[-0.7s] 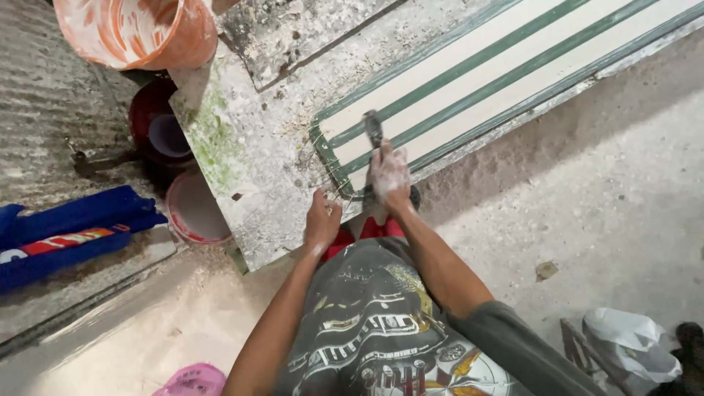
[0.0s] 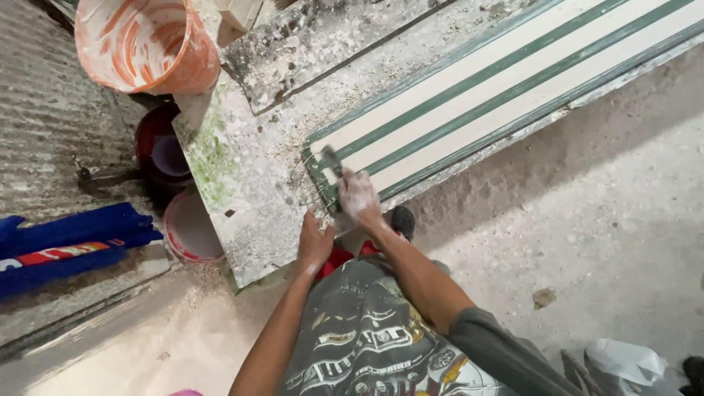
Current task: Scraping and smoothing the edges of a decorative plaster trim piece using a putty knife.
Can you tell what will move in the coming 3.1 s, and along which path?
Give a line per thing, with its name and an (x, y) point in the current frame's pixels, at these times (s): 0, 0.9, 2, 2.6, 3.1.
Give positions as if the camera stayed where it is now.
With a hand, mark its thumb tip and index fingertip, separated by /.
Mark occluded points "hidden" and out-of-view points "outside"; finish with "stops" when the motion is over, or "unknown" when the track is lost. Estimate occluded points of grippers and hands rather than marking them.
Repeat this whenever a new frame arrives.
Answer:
metal putty knife: (333, 164) (266, 212) (250, 255) (227, 292) (297, 206)
left hand: (330, 226)/(314, 206) (240, 270)/(238, 273) (212, 267)/(221, 261) (242, 288)/(252, 288) (195, 269)/(203, 269)
right hand: (345, 177)/(350, 169) (266, 225)/(270, 209) (268, 268)/(285, 265) (236, 285)/(239, 280) (294, 222)/(309, 220)

